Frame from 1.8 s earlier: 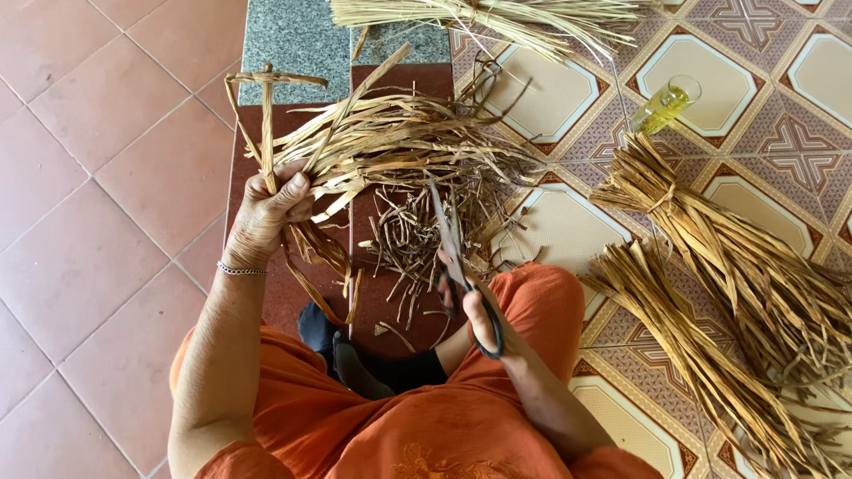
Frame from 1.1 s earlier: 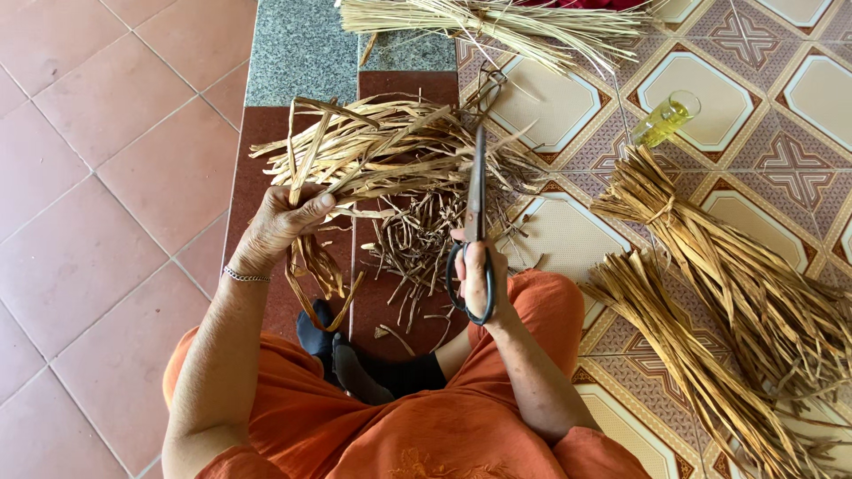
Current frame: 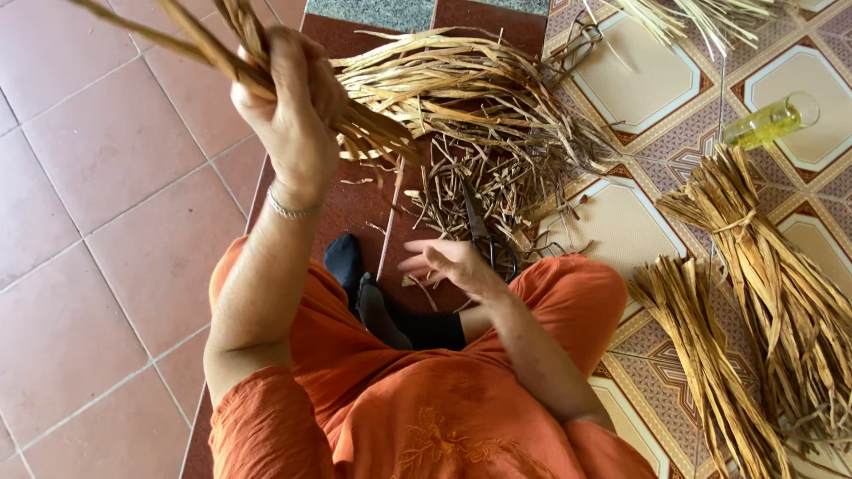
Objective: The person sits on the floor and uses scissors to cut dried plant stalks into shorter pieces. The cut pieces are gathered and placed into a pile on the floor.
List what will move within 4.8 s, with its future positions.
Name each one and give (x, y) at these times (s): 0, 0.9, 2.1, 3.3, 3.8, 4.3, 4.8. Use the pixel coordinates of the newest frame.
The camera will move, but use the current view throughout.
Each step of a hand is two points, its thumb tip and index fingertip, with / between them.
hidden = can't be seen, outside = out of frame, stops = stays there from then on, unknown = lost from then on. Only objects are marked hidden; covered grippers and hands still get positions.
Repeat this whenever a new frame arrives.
small bunch of dried stalks: (286, 90) (462, 174) (393, 206) (413, 217) (415, 216) (418, 219) (421, 222)
left hand: (283, 43)/(313, 62) (433, 250)/(434, 246) (409, 179)/(417, 176) (442, 206)/(443, 201) (426, 193)/(434, 199) (435, 205)/(442, 207) (441, 211)/(436, 198)
right hand: (429, 257)/(409, 244) (479, 137)/(458, 142) (484, 243)/(502, 230) (488, 245)/(480, 214) (490, 253)/(478, 216) (482, 266)/(469, 224) (478, 260)/(471, 236)

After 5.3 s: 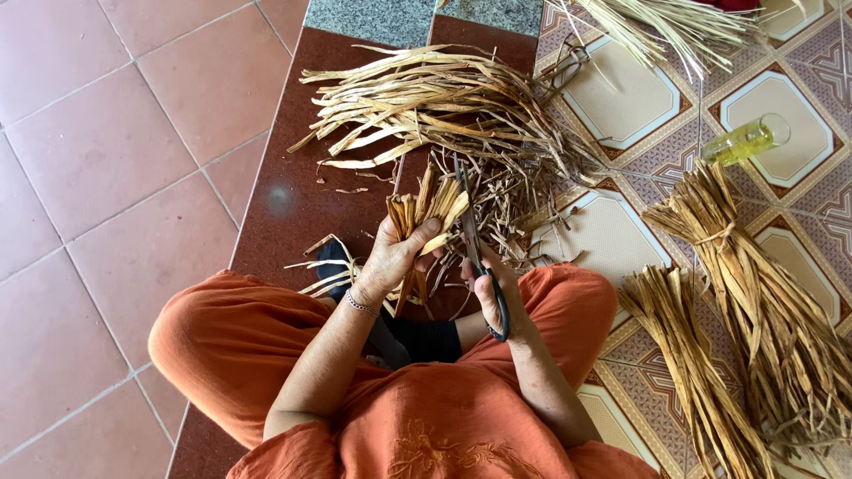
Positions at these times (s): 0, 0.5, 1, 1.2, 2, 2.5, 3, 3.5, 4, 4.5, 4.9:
black-handled scissors: (474, 253) (477, 256) (503, 257) (482, 269) (475, 257) (490, 289) (480, 270) (478, 263) (490, 264) (467, 267) (468, 278)
small bunch of dried stalks: (418, 236) (421, 240) (420, 239) (419, 239) (425, 248) (424, 230) (431, 231) (431, 231) (414, 236) (388, 238) (391, 244)
left hand: (435, 223)/(442, 223) (442, 232)/(444, 230) (432, 216)/(437, 222) (434, 217)/(436, 210) (442, 230)/(451, 227) (442, 212)/(425, 196) (450, 238)/(414, 175) (439, 221)/(414, 184) (421, 223)/(418, 212) (393, 225)/(394, 216) (400, 232)/(397, 218)
right hand: (483, 281)/(466, 237) (479, 283)/(468, 242) (501, 283)/(486, 251) (486, 296)/(469, 253) (470, 278)/(466, 262) (477, 307)/(475, 262) (466, 296)/(477, 253) (469, 284)/(472, 246) (488, 268)/(470, 256) (459, 296)/(467, 279) (406, 307)/(410, 311)

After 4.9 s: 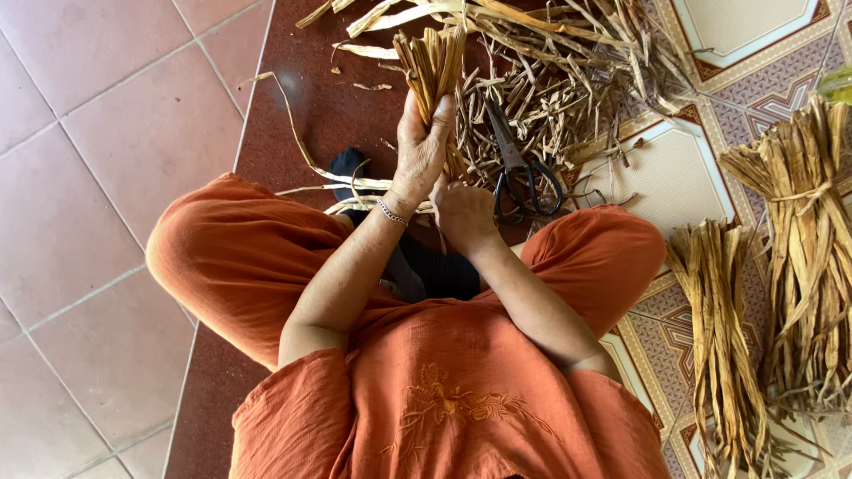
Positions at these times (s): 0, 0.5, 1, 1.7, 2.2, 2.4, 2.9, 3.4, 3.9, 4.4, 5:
small bunch of dried stalks: (434, 113) (477, 142) (483, 149) (457, 76) outside (403, 14) (679, 294) (687, 345) hidden hidden hidden
thick bunch of long dried stalks: hidden hidden hidden hidden hidden hidden hidden hidden hidden (497, 51) (454, 61)
left hand: (448, 100)/(447, 79) (509, 144)/(509, 112) (501, 159)/(510, 135) outside outside outside (609, 194)/(610, 192) (635, 217)/(647, 194) (477, 132)/(476, 125) (413, 84)/(419, 16) (414, 72)/(416, 59)
right hand: (442, 191)/(446, 196) (542, 150)/(546, 149) (548, 133)/(575, 96) (417, 94)/(418, 70) (489, 89)/(490, 77) (552, 116)/(585, 99) (719, 380)/(732, 382) (693, 399)/(710, 400) (650, 294)/(662, 288) (516, 216)/(530, 184) (513, 214)/(529, 204)

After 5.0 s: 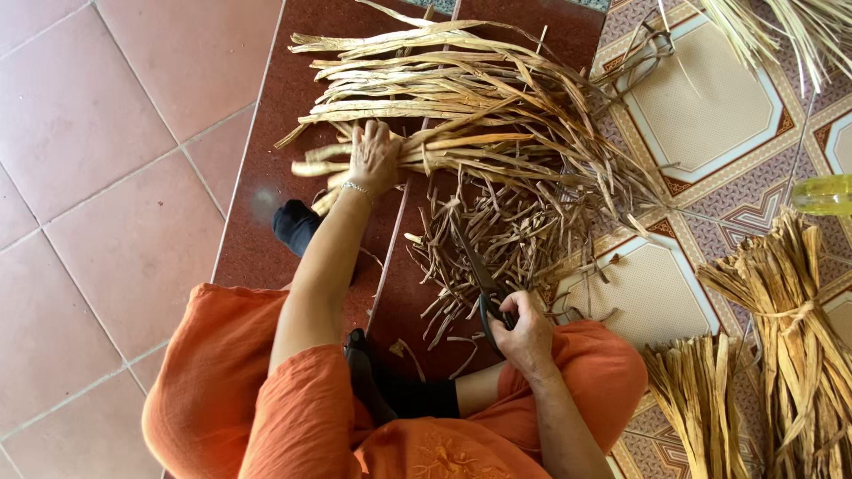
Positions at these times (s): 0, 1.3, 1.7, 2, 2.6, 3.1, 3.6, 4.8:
black-handled scissors: (485, 286) (655, 268) (647, 280) (669, 257) stops
thick bunch of long dried stalks: (433, 152) (450, 123) (445, 148) (525, 220) (701, 306) (690, 296) (676, 288) (788, 306)
pile of short stalk offcuts: (486, 246) (486, 246) (486, 246) (486, 246) (486, 246) (406, 171) (352, 165) (352, 165)
left hand: (394, 164)/(396, 151) (475, 133)/(460, 106) (465, 168)/(447, 161) (560, 234)/(555, 203) (517, 334)/(558, 323) (433, 218)/(447, 193) (459, 347)/(485, 328) (591, 209)/(608, 181)
right hand: (492, 317)/(507, 307) (643, 294)/(664, 292) (639, 299)/(658, 295) (588, 337)/(581, 263) (700, 311)/(693, 284) (676, 293)/(679, 265) (660, 287)/(666, 265) (747, 278)/(787, 246)

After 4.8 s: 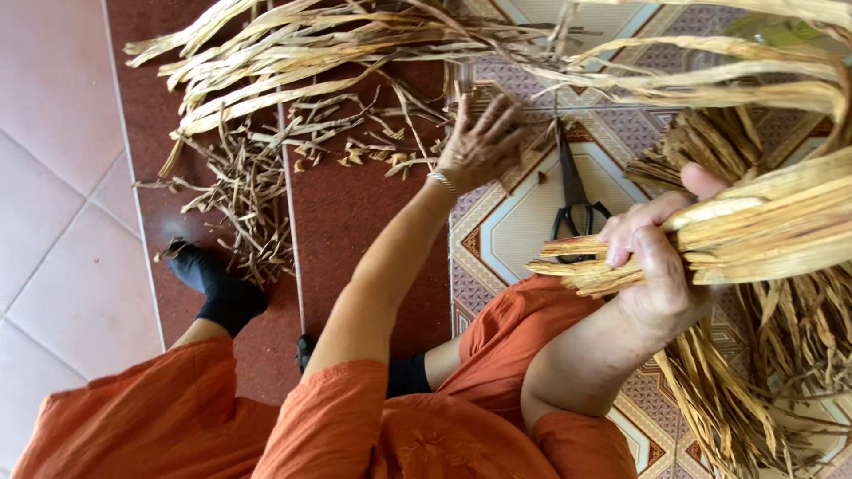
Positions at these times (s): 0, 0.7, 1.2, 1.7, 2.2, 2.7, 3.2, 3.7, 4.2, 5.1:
thick bunch of long dried stalks: (732, 233) (639, 247) (579, 245) (359, 231) (423, 211) (461, 232) (439, 233) (391, 263) (360, 325) (336, 339)
pile of short stalk offcuts: (253, 186) (228, 197) (207, 194) (224, 223) stops
left hand: (517, 160)/(526, 122) (283, 175)/(278, 149) (250, 179)/(252, 175) (372, 274)/(339, 191) (423, 283)/(386, 213) (328, 288)/(371, 240) (331, 283)/(359, 253) (413, 291)/(348, 217) (323, 361)/(313, 337) (385, 328)/(330, 272)
right hand: (653, 234)/(695, 178) (545, 273)/(561, 221) (489, 295)/(491, 239) (351, 304)/(356, 275) (381, 263)/(385, 226) (403, 288)/(395, 270) (358, 307)/(365, 298) (327, 369)/(325, 329) (426, 231)/(392, 249) (362, 291)/(350, 274)

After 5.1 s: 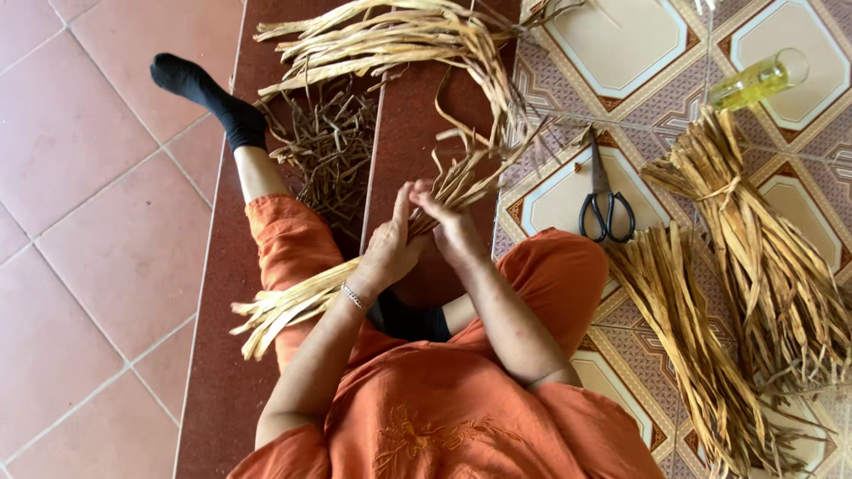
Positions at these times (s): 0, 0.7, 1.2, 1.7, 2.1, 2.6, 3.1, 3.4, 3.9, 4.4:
black-handled scissors: (600, 190) (600, 190) (591, 194) (407, 297) (279, 300) (246, 313) (279, 279) (284, 280) (289, 264) (298, 226)
thick bunch of long dried stalks: (393, 239) (340, 218) (316, 212) (281, 216) (279, 224) (287, 228) (298, 237) (289, 236) (301, 244) (317, 253)
left hand: (429, 243)/(401, 186) (348, 207)/(351, 220) (317, 209)/(323, 227) (271, 211)/(301, 207) (287, 215)/(305, 218) (299, 216)/(316, 221) (311, 228)/(324, 238) (301, 229)/(314, 242) (312, 237)/(328, 246) (328, 250)/(338, 264)
right hand: (432, 190)/(419, 185) (593, 175)/(614, 175) (599, 217)/(621, 199) (547, 264)/(508, 250) (422, 287)/(400, 250) (400, 291)/(405, 237) (394, 268)/(395, 228) (424, 260)/(413, 223) (415, 249)/(406, 220) (439, 202)/(413, 181)

